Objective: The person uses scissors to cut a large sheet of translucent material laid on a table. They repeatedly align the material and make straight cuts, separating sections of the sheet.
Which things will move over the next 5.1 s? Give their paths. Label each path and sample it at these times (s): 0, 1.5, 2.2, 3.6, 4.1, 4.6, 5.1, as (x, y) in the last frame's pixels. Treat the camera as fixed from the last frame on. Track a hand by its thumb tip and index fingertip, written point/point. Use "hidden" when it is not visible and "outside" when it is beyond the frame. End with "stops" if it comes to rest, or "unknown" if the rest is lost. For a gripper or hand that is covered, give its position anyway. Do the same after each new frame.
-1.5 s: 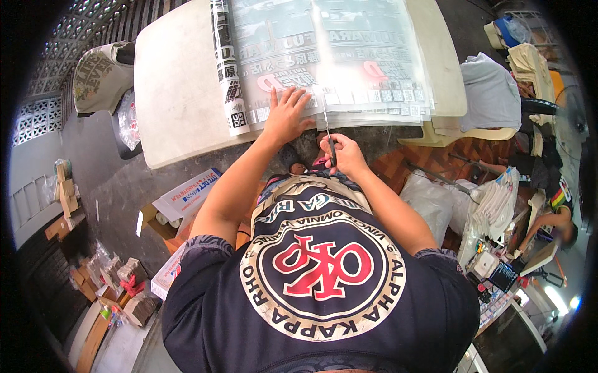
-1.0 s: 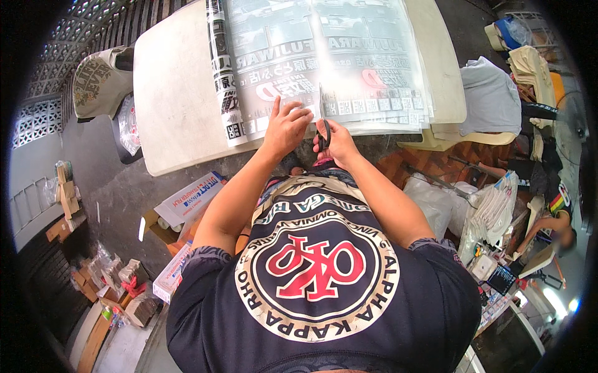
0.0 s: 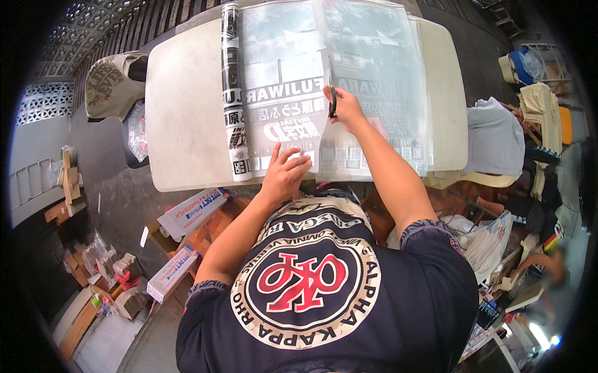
black-handled scissors: (332, 91) (335, 59) (350, 198) (330, 148) (327, 88) (322, 44) (335, 52)
roll of translucent printed film: (277, 93) (277, 84) (271, 107) (270, 112) (268, 99) (267, 89) (267, 89)
left hand: (302, 171)/(310, 164) (264, 162)/(247, 136) (298, 165)/(302, 149) (317, 176)/(324, 170) (313, 185)/(322, 176) (314, 188)/(321, 178) (312, 188)/(317, 175)
right hand: (322, 88)/(324, 97) (326, 74)/(334, 66) (350, 204)/(347, 199) (322, 149)/(321, 156) (319, 83)/(318, 93) (311, 42)/(316, 53) (319, 61)/(334, 60)

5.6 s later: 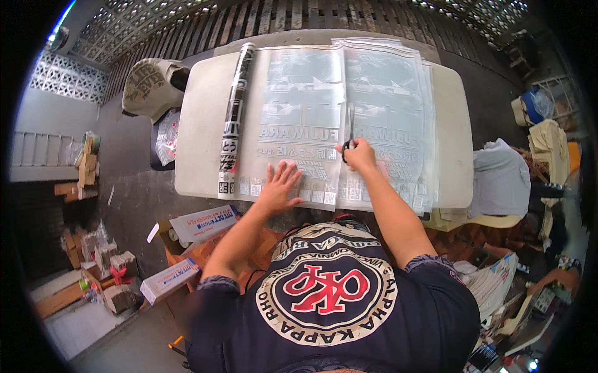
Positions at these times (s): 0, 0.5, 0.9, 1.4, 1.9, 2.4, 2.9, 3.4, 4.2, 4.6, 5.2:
black-handled scissors: (350, 138) (424, 140) (397, 209) (336, 228) (340, 232) (342, 223) (342, 152) (340, 75) (374, 102) (456, 151) (343, 216)
roll of translucent printed film: (288, 126) (295, 122) (296, 128) (293, 132) (292, 131) (292, 135) (292, 128) (291, 119) (306, 116) (312, 126) (304, 133)
left hand: (299, 195)/(296, 168) (247, 167)/(232, 149) (284, 179)/(279, 156) (308, 183)/(314, 173) (315, 193)/(322, 173) (328, 196)/(335, 188) (323, 199)/(332, 194) (322, 212)/(327, 203) (254, 175)/(241, 153) (306, 194)/(311, 173) (316, 191)/(321, 171)
right hand: (336, 146)/(352, 143) (410, 144)/(422, 136) (391, 206)/(396, 201) (330, 233)/(331, 231) (332, 235)/(335, 233) (333, 224)/(336, 224) (334, 149)/(335, 158) (330, 71)/(338, 80) (368, 117)/(375, 109) (443, 159)/(450, 157) (335, 220)/(335, 220)

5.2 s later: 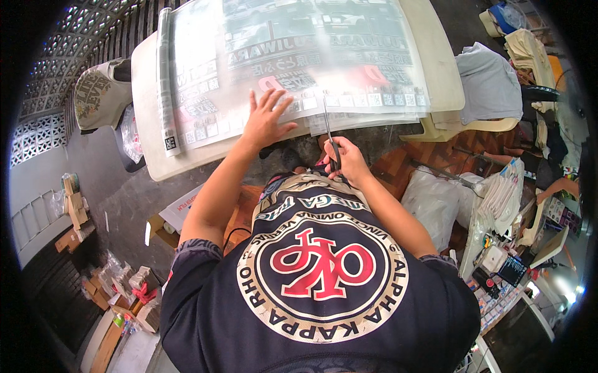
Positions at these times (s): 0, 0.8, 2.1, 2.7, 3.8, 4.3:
black-handled scissors: (332, 140) (325, 102) (325, 23) outside (360, 160) (358, 151)
roll of translucent printed film: (262, 65) (251, 68) (243, 51) (244, 43) (277, 69) (281, 71)
left hand: (294, 123)/(292, 99) (307, 119)/(312, 114) (303, 128)/(309, 119) (297, 133)/(301, 120) (295, 132)/(297, 111) (330, 138)/(329, 108)
right hand: (325, 146)/(324, 147) (322, 98)/(316, 109) (313, 20)/(318, 29) outside (356, 167)/(355, 160) (351, 153)/(350, 152)

